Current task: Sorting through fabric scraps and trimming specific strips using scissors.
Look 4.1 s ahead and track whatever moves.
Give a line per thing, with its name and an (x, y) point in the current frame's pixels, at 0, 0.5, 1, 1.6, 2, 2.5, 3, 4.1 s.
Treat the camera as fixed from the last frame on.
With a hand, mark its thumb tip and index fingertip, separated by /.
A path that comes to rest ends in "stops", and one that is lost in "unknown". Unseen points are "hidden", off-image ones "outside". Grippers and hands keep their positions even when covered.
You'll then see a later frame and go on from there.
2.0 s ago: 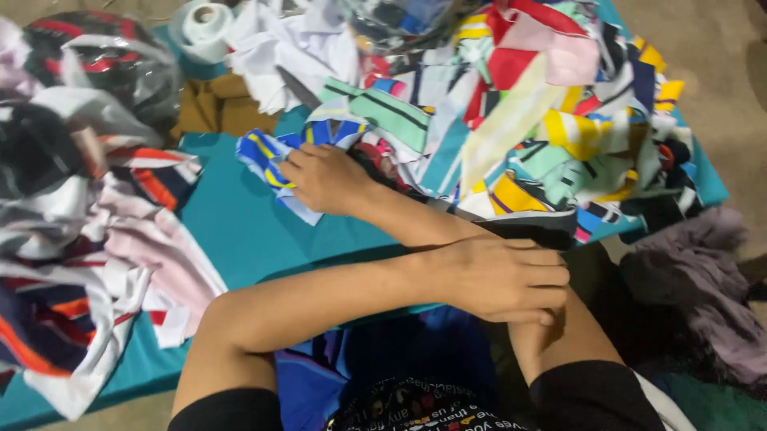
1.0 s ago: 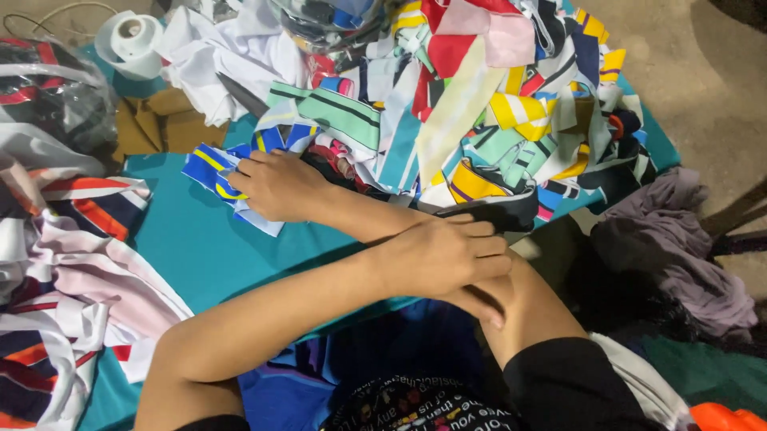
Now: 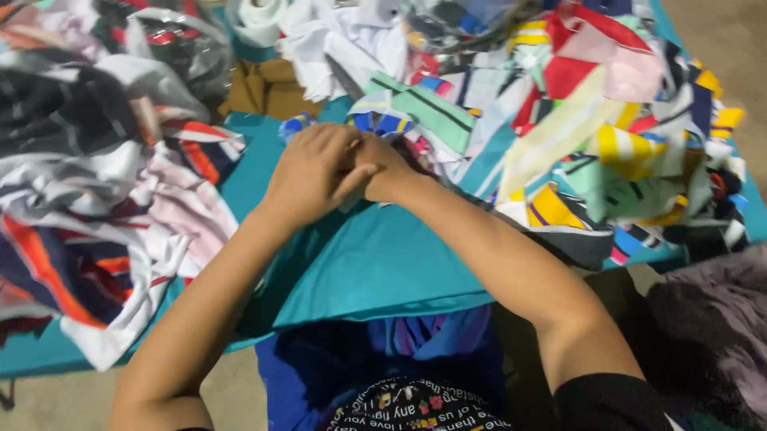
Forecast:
blue fabric strip with yellow stripe: (297, 128) (307, 170) (312, 153) (318, 148) (322, 147) (327, 149) (316, 170) (332, 152)
left hand: (371, 169)/(365, 139) (305, 169)/(304, 170) (279, 151)/(280, 137) (305, 149)/(318, 148) (295, 145)/(306, 141) (315, 175)/(312, 172) (308, 166)/(323, 145) (342, 177)/(323, 164)
right hand: (349, 160)/(339, 148) (326, 193)/(318, 170) (368, 109)/(335, 77) (353, 149)/(337, 131) (353, 136)/(343, 140) (372, 126)/(362, 125) (341, 154)/(319, 133) (363, 136)/(364, 130)

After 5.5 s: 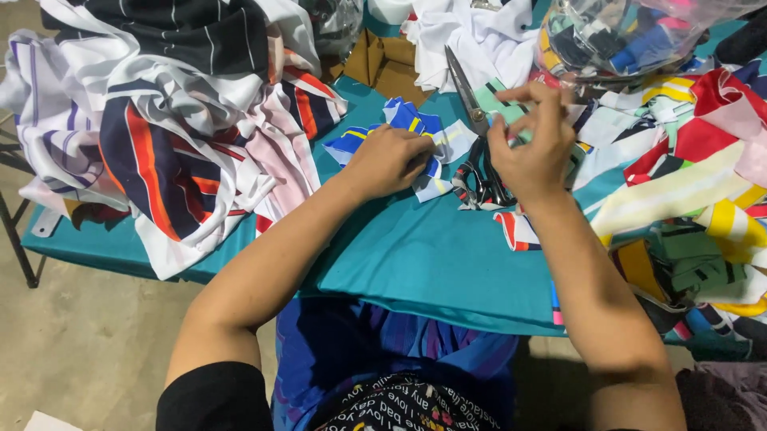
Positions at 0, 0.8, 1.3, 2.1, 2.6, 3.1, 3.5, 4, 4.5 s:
blue fabric strip with yellow stripe: (431, 146) (426, 145) (430, 148) (429, 150) (431, 143) (432, 151) (427, 151) (431, 152) (454, 141)
left hand: (425, 161)/(434, 156) (425, 139)/(435, 131) (428, 151)/(434, 150) (435, 155)/(429, 151) (429, 148)/(422, 147) (437, 150)/(438, 148) (435, 150)/(439, 146) (431, 149)/(434, 139) (431, 153)/(429, 154)
right hand: (501, 112)/(518, 98) (463, 132)/(463, 129) (458, 142)/(461, 113) (450, 141)/(446, 139) (453, 130)/(457, 117) (448, 146)/(453, 121) (444, 147)/(441, 139) (450, 144)/(451, 137) (502, 106)/(500, 105)

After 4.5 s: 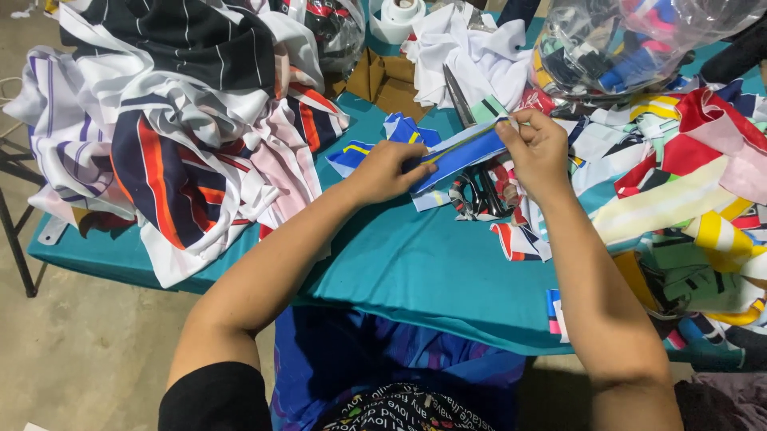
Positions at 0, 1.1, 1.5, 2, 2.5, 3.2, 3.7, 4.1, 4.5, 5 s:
blue fabric strip with yellow stripe: (455, 156) (452, 122) (451, 126) (452, 131) (455, 131) (486, 140) (467, 144) (464, 145) (446, 158) (441, 158)
pile of multicolored fabric scraps: (666, 210) (666, 210) (666, 210) (666, 210) (666, 210) (666, 210) (666, 210) (666, 210) (687, 222) (683, 214)
left hand: (434, 167)/(432, 167) (347, 106)/(347, 115) (354, 116)/(338, 118) (358, 131)/(346, 128) (348, 126)/(344, 116) (402, 173)/(401, 155) (386, 162)/(379, 153) (433, 184)/(428, 174) (570, 342)/(594, 323) (582, 257)/(562, 247)
right hand: (501, 123)/(500, 122) (570, 110)/(570, 109) (577, 111)/(571, 111) (570, 117)/(569, 118) (579, 115)/(575, 112) (580, 108)/(580, 106) (563, 112)/(560, 110) (548, 121)/(547, 111) (540, 112)/(531, 118) (520, 109)/(518, 109)

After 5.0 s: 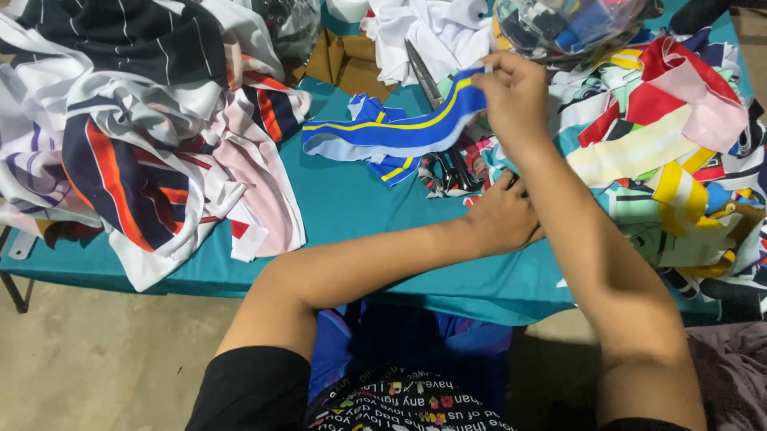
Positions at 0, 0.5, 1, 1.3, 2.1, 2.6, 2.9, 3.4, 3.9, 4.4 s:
blue fabric strip with yellow stripe: (401, 133) (388, 136) (420, 134) (450, 144) (416, 117) (405, 124) (417, 114) (409, 117) (422, 111) (426, 124)
pile of multicolored fabric scraps: (647, 168) (639, 161) (671, 170) (682, 173) (631, 162) stops
left hand: (552, 221)/(533, 213) (522, 243)/(513, 239) (593, 293)/(597, 268) (609, 257)/(581, 237) (400, 129)/(406, 141) (336, 133)/(309, 145) (325, 128)/(341, 133) (308, 129)/(299, 139) (310, 116)/(292, 129) (324, 150)/(317, 135)
right hand: (475, 74)/(474, 74) (456, 108)/(451, 102) (536, 133)/(522, 122) (561, 151)/(552, 141) (463, 100)/(455, 76) (520, 90)/(511, 80) (538, 81)/(549, 89) (529, 84)/(521, 97) (553, 78)/(540, 90) (552, 79)/(539, 91)

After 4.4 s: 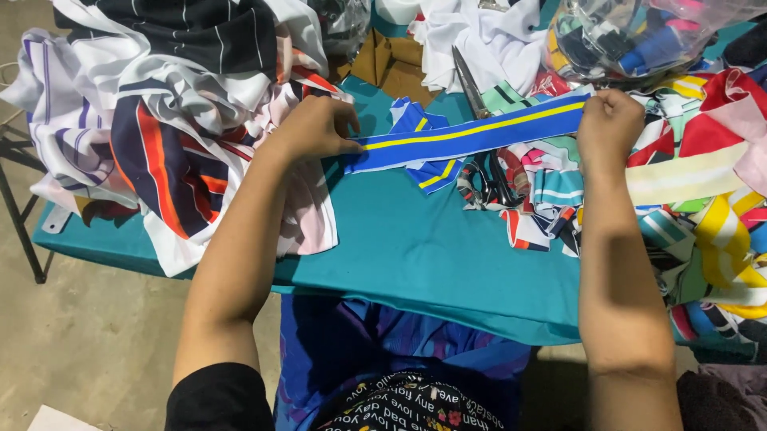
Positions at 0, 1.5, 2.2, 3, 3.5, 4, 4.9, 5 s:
blue fabric strip with yellow stripe: (467, 134) (419, 145) (388, 148) (406, 144) (411, 146) (384, 154) (395, 152) (398, 148)
left hand: (363, 152)/(357, 136) (352, 150)/(357, 133) (353, 136)/(355, 136) (346, 149)/(355, 134) (352, 134)/(356, 130) (359, 151)/(355, 138) stops
right hand: (599, 101)/(584, 111) (487, 102)/(480, 92) (407, 148)/(397, 96) (354, 163)/(359, 155) (357, 153)/(357, 157) (399, 179)/(409, 147) (446, 134)/(449, 134) (446, 124)/(448, 126)

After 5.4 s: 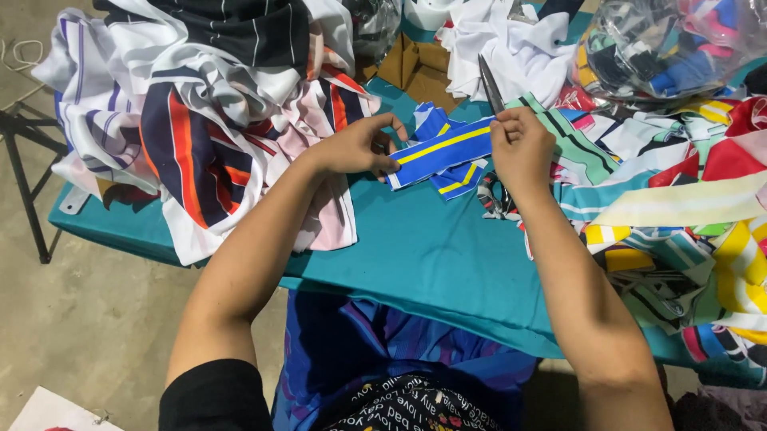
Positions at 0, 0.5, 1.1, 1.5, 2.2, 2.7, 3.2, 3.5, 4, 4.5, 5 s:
blue fabric strip with yellow stripe: (441, 151) (429, 155) (404, 173) (414, 163) (436, 163) (437, 157) (444, 150) (451, 140) (439, 142) (445, 143) (436, 141)
left hand: (398, 169)/(407, 141) (402, 165)/(399, 151) (404, 140)/(397, 160) (398, 159)/(401, 138) (422, 169)/(436, 154) (419, 161)/(424, 151) (434, 153)/(439, 144) (447, 145)/(457, 133) (435, 143)/(440, 136) (442, 146)/(435, 148) (444, 150)/(443, 149)
right hand: (497, 124)/(499, 120) (467, 124)/(471, 114) (422, 161)/(413, 153) (449, 155)/(434, 137) (433, 169)/(426, 134) (439, 157)/(441, 155) (443, 152)/(441, 144) (457, 146)/(454, 140) (449, 151)/(447, 148) (446, 155)/(440, 149) (443, 152)/(450, 158)

